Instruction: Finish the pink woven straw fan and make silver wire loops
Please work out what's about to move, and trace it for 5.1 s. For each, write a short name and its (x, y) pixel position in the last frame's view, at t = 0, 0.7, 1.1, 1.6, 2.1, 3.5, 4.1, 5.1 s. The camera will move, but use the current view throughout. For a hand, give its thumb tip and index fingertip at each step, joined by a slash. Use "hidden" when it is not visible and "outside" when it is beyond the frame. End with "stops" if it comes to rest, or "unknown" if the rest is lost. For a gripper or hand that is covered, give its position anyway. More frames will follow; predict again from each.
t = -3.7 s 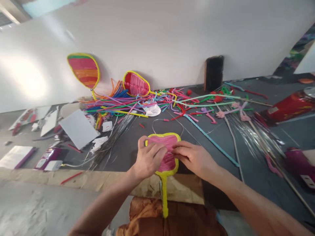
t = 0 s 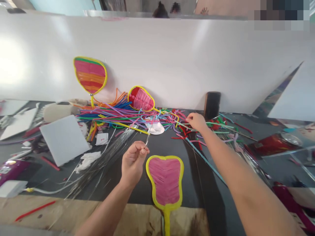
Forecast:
silver wire loop: (148, 134) (154, 140) (164, 144) (163, 146) (164, 145) (157, 149) (162, 146) (165, 147)
long dark pink pipe cleaner: hidden (231, 131) (188, 174) (182, 172) (180, 168) (168, 163) (187, 153) (205, 185)
left hand: (145, 149)/(146, 151) (152, 150)/(152, 152) (163, 159)/(164, 163) (169, 164)/(172, 167) (169, 166)/(173, 165) (165, 166)/(170, 171) (164, 160)/(164, 164) (168, 163)/(169, 166)
right hand: (187, 119)/(187, 120) (223, 127)/(221, 130) (181, 166)/(177, 166) (177, 170)/(172, 167) (176, 171)/(172, 170) (161, 136)/(160, 140) (194, 142)/(193, 138) (220, 184)/(214, 182)

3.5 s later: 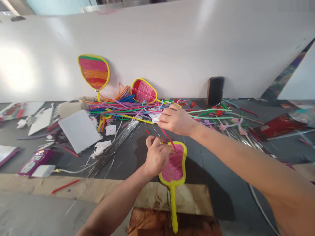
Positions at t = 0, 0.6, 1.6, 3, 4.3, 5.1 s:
silver wire loop: (160, 134) (165, 132) stops
long dark pink pipe cleaner: (166, 136) (184, 128) (198, 156) (228, 158) stops
short pink pipe cleaner: hidden hidden hidden (202, 127) (172, 143) (179, 143)
left hand: (168, 149)/(173, 152) (167, 143)/(167, 147) (171, 146)/(172, 149) (169, 145)/(171, 147) (170, 143)/(171, 148) (170, 145)/(173, 147)
right hand: (163, 122)/(162, 127) (194, 126)/(193, 122) (220, 161)/(215, 161) (204, 128)/(203, 128) (174, 147)/(172, 149) (175, 147)/(177, 149)

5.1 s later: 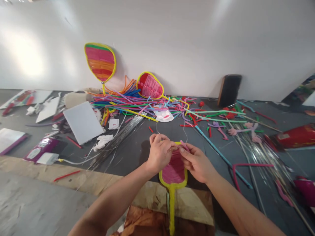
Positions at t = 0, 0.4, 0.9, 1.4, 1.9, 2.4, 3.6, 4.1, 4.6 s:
silver wire loop: (171, 131) (175, 129) (194, 109) (182, 128) (176, 127) (178, 126) (173, 129) (171, 129) (168, 130)
short pink pipe cleaner: (184, 145) (189, 142) (208, 140) (193, 140) (188, 140) (190, 140) (188, 143) (187, 146) (186, 149)
left hand: (174, 145)/(177, 148) (180, 142)/(179, 146) (195, 138)/(194, 141) (182, 143)/(186, 146) (178, 145)/(182, 146) (178, 145)/(181, 144) (173, 146)/(182, 147) (175, 149)/(181, 151) (169, 145)/(173, 147)
right hand: (180, 148)/(180, 150) (184, 145)/(189, 150) (201, 141)/(203, 144) (192, 144)/(196, 150) (188, 145)/(193, 151) (188, 144)/(192, 149) (186, 146)/(192, 153) unknown

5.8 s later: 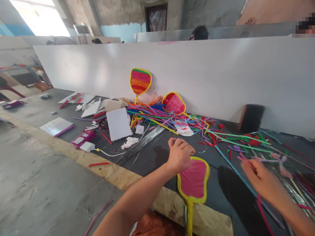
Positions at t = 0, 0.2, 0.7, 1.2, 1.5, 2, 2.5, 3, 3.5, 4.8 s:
long dark pink pipe cleaner: (261, 206) (261, 206) (299, 208) (266, 167) (271, 182) stops
short pink pipe cleaner: (244, 159) (221, 151) stops
long mint green pipe cleaner: (239, 136) (239, 136) (239, 136) (239, 136) (239, 136) (242, 136) (243, 125) (238, 180) (209, 159) (250, 173)
left hand: (189, 152)/(192, 155) (190, 151)/(192, 155) (192, 153)/(195, 156) (190, 147)/(193, 152) (190, 148)/(193, 152) (189, 149)/(194, 153) (188, 150)/(193, 154) (193, 150)/(195, 154) (198, 153)/(199, 156) (194, 152)/(196, 156)
right hand: (240, 163)/(243, 165) (242, 169)/(244, 159) (254, 194)/(248, 190) (268, 184)/(251, 175) (248, 151)/(243, 152) (225, 135)/(223, 137) (241, 126)/(235, 124) (217, 163)/(212, 162) (206, 158)/(201, 158) (205, 127)/(201, 128)

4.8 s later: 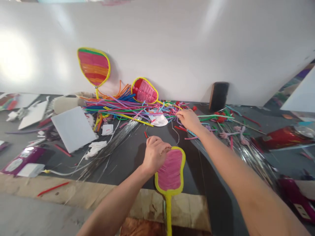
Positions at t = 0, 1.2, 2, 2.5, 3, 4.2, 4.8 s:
silver wire loop: (162, 134) (164, 133) (164, 133) (169, 134) (169, 134) (172, 138) (174, 149)
short light blue pipe cleaner: (173, 117) (186, 107) (212, 119) (176, 148) (175, 151) (184, 151) (183, 148)
left hand: (168, 146)/(170, 150) (166, 146)/(170, 150) (167, 145)/(170, 148) (171, 146)/(173, 149) (173, 149)/(174, 149) (172, 150)/(176, 155) (177, 154)/(177, 160)
right hand: (178, 115)/(175, 117) (186, 101)/(185, 103) (212, 113)/(211, 113) (178, 149)/(177, 152) (178, 151)/(176, 154) (188, 152)/(185, 148) (185, 157)/(182, 154)

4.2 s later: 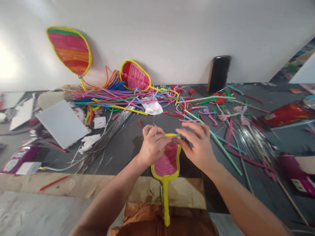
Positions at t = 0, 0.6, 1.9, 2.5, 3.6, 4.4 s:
silver wire loop: (165, 127) (166, 137) (167, 126) (167, 138) (167, 125) (169, 124)
short light blue pipe cleaner: (178, 138) (176, 135) (177, 146) (179, 142) (178, 142) (175, 139)
left hand: (166, 139)/(171, 143) (170, 142)/(171, 148) (165, 143)/(173, 147) (172, 144)/(172, 151) (165, 141)/(173, 144) (162, 137)/(167, 142)
right hand: (182, 139)/(179, 136) (178, 144)/(175, 141) (181, 139)/(178, 140) (180, 143)/(174, 140) (181, 141)/(179, 142) (243, 122)/(239, 119)

